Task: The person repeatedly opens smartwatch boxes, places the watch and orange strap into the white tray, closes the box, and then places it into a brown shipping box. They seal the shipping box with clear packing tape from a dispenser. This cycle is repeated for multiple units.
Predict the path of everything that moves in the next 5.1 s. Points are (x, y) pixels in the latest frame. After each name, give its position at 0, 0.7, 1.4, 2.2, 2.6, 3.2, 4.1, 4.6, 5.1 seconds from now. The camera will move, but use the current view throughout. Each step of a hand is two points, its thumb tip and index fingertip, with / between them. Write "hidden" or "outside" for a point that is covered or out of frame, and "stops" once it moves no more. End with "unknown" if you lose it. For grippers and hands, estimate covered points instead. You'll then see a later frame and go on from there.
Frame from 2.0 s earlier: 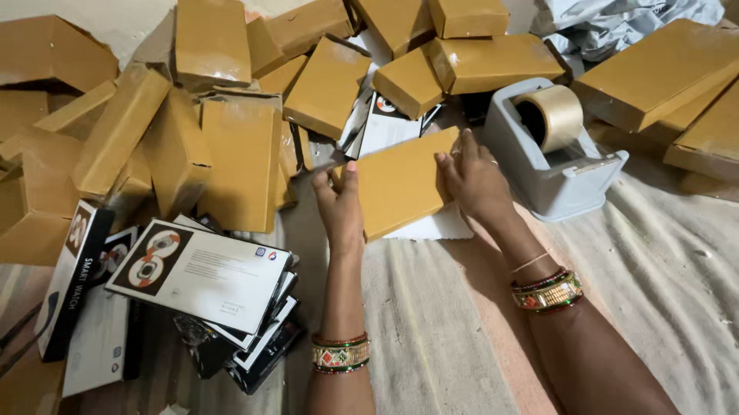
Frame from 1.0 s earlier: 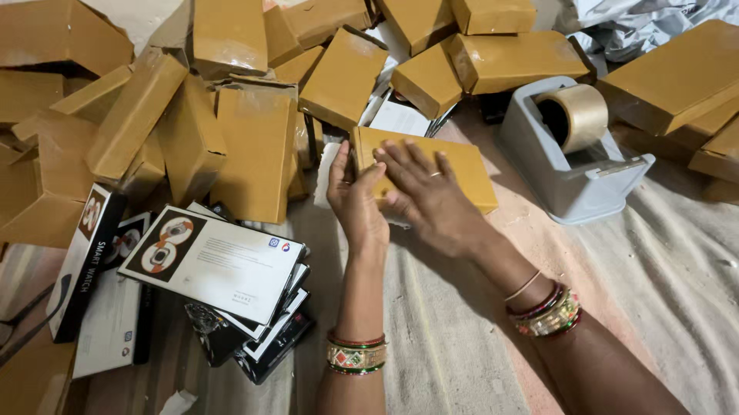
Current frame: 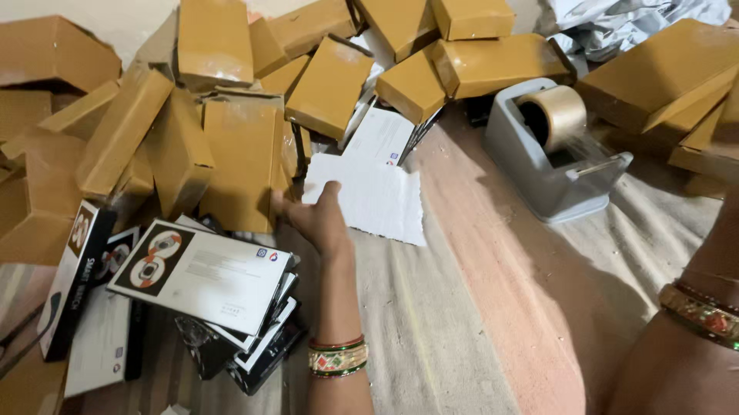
sealed brown shipping box: (699, 101) (681, 120) stops
torn white paper sheet: (369, 198) (391, 179) hidden hidden hidden hidden hidden hidden hidden
black smartwatch box (lid): (381, 136) (381, 136) (381, 136) (374, 134) (356, 130) (510, 74) (420, 188) (434, 183) (440, 192)
small white paper scrap: hidden hidden (403, 198) (403, 198) (403, 198) (423, 214) (320, 214) stops
left hand: (334, 181)/(279, 179) (353, 175)/(336, 175) (285, 181)/(301, 185) (381, 157)/(377, 149) (377, 155)/(366, 136) (430, 231)/(430, 214) (397, 169)/(402, 174) (406, 183)/(403, 171) (407, 184)/(420, 181)
right hand: (623, 148)/(645, 148) (644, 97)/(660, 82) (468, 95)/(455, 79) (404, 187)/(394, 160) (413, 180)/(408, 124) (573, 87)/(558, 85) (417, 221)/(438, 151) (424, 212)/(426, 160) (432, 213)/(431, 165)

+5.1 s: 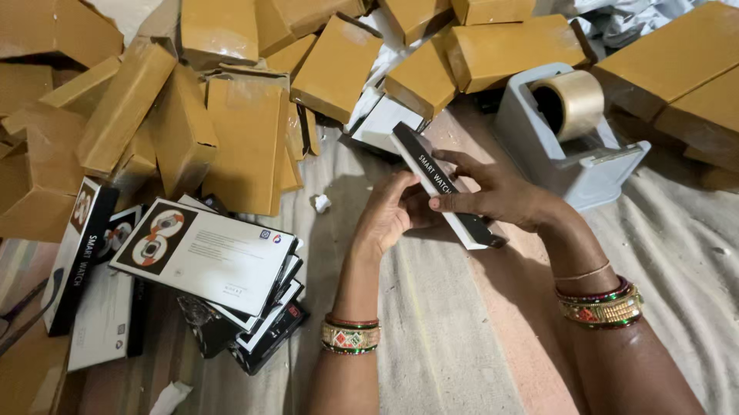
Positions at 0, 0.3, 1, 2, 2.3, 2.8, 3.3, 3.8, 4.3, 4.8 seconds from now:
black smartwatch box (lid): (446, 184) (467, 171) (477, 167) (487, 169) stops
white plastic tray: (460, 225) (421, 210) (400, 193) (354, 189) (408, 209) (438, 217) (348, 186) (354, 187) (359, 189) (380, 197)
orange strap with holes: hidden (412, 208) (426, 233) (429, 178) (451, 167) (414, 205) (325, 197) (333, 196) (337, 198) (358, 199)
orange strap with buckle: hidden (400, 180) hidden (423, 203) stops
smartwatch body: hidden (460, 239) (394, 267) (373, 269) (373, 269) (373, 269) (373, 269) (386, 268) (464, 135) (503, 166)
white paper leaflet: hidden (454, 199) (453, 219) stops
left hand: (411, 176)/(424, 173) (384, 172)/(404, 170) (430, 185)/(365, 140) (312, 167)/(352, 132) (375, 168)/(391, 163) (390, 154)/(426, 153) (276, 169)/(329, 131) (282, 161)/(335, 126) (288, 160)/(340, 132) (318, 151)/(382, 135)
right hand: (437, 206)/(437, 156) (462, 173)/(448, 148) (457, 198)/(485, 140) (450, 185)/(446, 177) (461, 148)/(452, 157) (421, 185)/(430, 176) (425, 202)/(429, 190) (389, 280)/(373, 255) (480, 132)/(466, 124) (536, 106)/(473, 131)

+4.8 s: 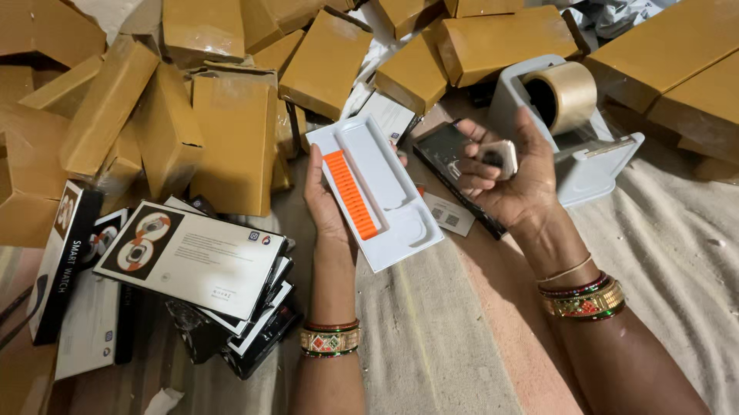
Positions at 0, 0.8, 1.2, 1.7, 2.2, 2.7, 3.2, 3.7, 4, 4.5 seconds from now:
white plastic tray: (374, 193) (377, 194) (366, 186) (367, 186) (343, 181) (347, 185) (351, 184) (349, 185) (355, 187) (409, 197)
orange strap with holes: (351, 195) (353, 196) (349, 192) (350, 192) (321, 192) (326, 194) (330, 193) (328, 194) (335, 196) (397, 228)
orange strap with buckle: (419, 191) (419, 191) (419, 191) (419, 191) (419, 191) (428, 212) (432, 214) (435, 215) (438, 167) (380, 183)
smartwatch body: (498, 159) (477, 166) (418, 189) (412, 209) (387, 195) (392, 205) (395, 208) (395, 206) (400, 213) (443, 245)
left hand: (309, 145)/(375, 129) (314, 147)/(371, 133) (303, 156)/(336, 133) (305, 153)/(341, 132) (270, 165)/(321, 128) (278, 163)/(329, 129) (283, 156)/(335, 127) (283, 159)/(330, 129) (292, 158)/(336, 132) (356, 151)/(386, 159)
right hand: (531, 97)/(467, 124) (478, 116)/(453, 162) (424, 180)/(423, 170) (416, 203)/(430, 196) (414, 215)/(410, 193) (423, 227)/(420, 204) (435, 205)/(425, 176) (445, 223)/(437, 205) (449, 179)/(453, 167) (398, 190)/(403, 177)

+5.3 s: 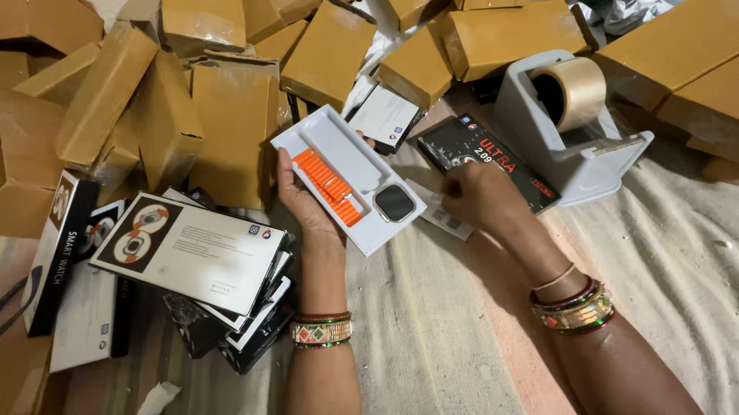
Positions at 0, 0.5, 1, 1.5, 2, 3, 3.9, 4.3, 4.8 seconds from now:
black smartwatch box (lid): (487, 161) (487, 161) (487, 161) (487, 161) (478, 168) (408, 186) (472, 164) (557, 98) (589, 88)
white plastic tray: (348, 180) (402, 191) (343, 179) (358, 181) (388, 185) hidden hidden hidden hidden
orange strap with holes: (337, 202) (387, 217) (330, 199) (346, 200) (373, 205) hidden hidden hidden hidden
orange strap with buckle: (321, 174) (377, 178) (315, 177) (331, 178) (360, 175) hidden hidden hidden hidden
smartwatch body: (395, 203) (440, 231) (389, 195) (404, 204) hidden hidden hidden hidden hidden
white charging cable: (453, 184) (406, 171) (347, 157) (364, 159) (381, 144) hidden hidden hidden hidden
white paper leaflet: (443, 214) (435, 210) (429, 206) (433, 150) (403, 189) hidden hidden hidden hidden
brown shipping box with flap: (416, 69) (416, 69) (416, 69) (416, 69) (416, 69) (416, 69) (416, 69) (450, 54) (429, 102)
left hand: (277, 151)/(325, 121) (342, 141)/(373, 140) (273, 156)/(318, 123) (292, 150)/(328, 130) (324, 148)/(367, 135) (340, 149)/(368, 132) (399, 143)/(386, 144) (452, 103)/(408, 37) (360, 140)/(356, 145)
right hand: (446, 199)/(448, 189) (421, 171)/(426, 172) (432, 224)/(428, 182) (449, 152)/(453, 138) (458, 167)/(481, 149) (406, 226)/(421, 161) (470, 156)/(469, 156) (547, 106)/(533, 104) (578, 95)/(558, 94)

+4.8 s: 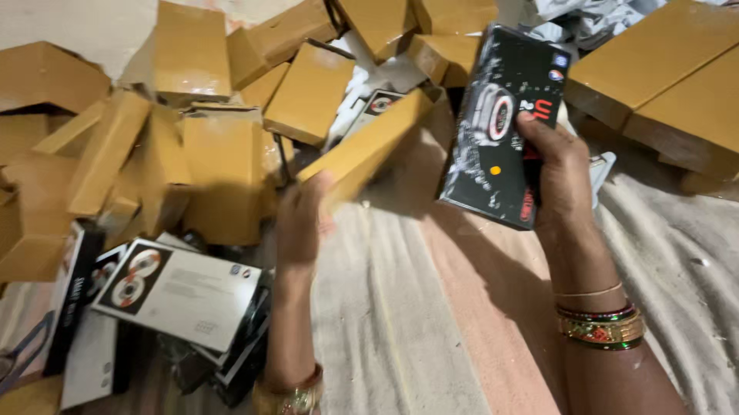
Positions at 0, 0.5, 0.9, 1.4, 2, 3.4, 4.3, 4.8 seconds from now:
black smartwatch box (lid): (505, 127) (509, 119) (517, 112) (573, 84) (589, 81) (589, 82) (298, 175) (277, 190)
brown shipping box with flap: (367, 146) (428, 214) (404, 209) (355, 184) (359, 194) (388, 204) (349, 194) (353, 202)
left hand: (323, 180)/(325, 181) (428, 205)/(376, 153) (465, 234)/(430, 152) (354, 198)/(345, 160) (320, 141)/(306, 131) (410, 172)/(407, 131) (296, 154)/(313, 125) (344, 167)/(315, 123)
right hand: (523, 120)/(509, 119) (536, 109)/(522, 106) (543, 109)/(530, 106) (640, 92)/(602, 67) (633, 112)/(584, 84) (619, 110)/(572, 83) (432, 164)/(442, 109) (422, 169)/(423, 154)

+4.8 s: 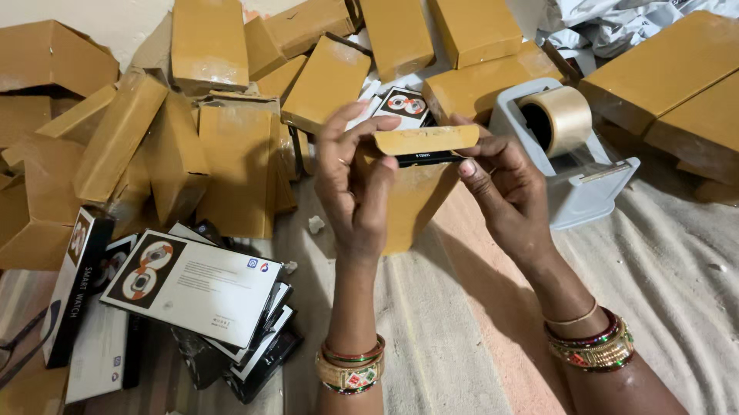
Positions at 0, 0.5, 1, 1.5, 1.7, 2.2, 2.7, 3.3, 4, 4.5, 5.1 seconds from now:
brown shipping box with flap: (410, 190) (420, 191) (407, 191) (403, 194) (410, 197) (412, 196) (404, 195) (402, 196) (405, 195) (396, 196) (379, 202)
grey tape dispenser: (562, 152) (562, 152) (562, 152) (555, 154) (538, 151) (529, 134) (521, 140) stops
left hand: (388, 158)/(364, 111) (398, 165)/(402, 144) (387, 162)/(384, 160) (381, 162)/(374, 157) (390, 163)/(386, 159) (391, 167)/(385, 164) (386, 168)/(379, 163) (381, 168)/(375, 162) (380, 168)/(376, 161) (370, 168)/(373, 158) (372, 176)/(370, 157)
right hand: (459, 166)/(461, 151) (466, 161)/(464, 139) (448, 189)/(453, 153) (559, 220)/(660, 123) (525, 197)/(633, 117) (512, 180)/(596, 111) (535, 140)/(541, 154) (578, 147)/(575, 144) (540, 178)/(542, 180) (537, 193)/(538, 185) (384, 165)/(390, 159)

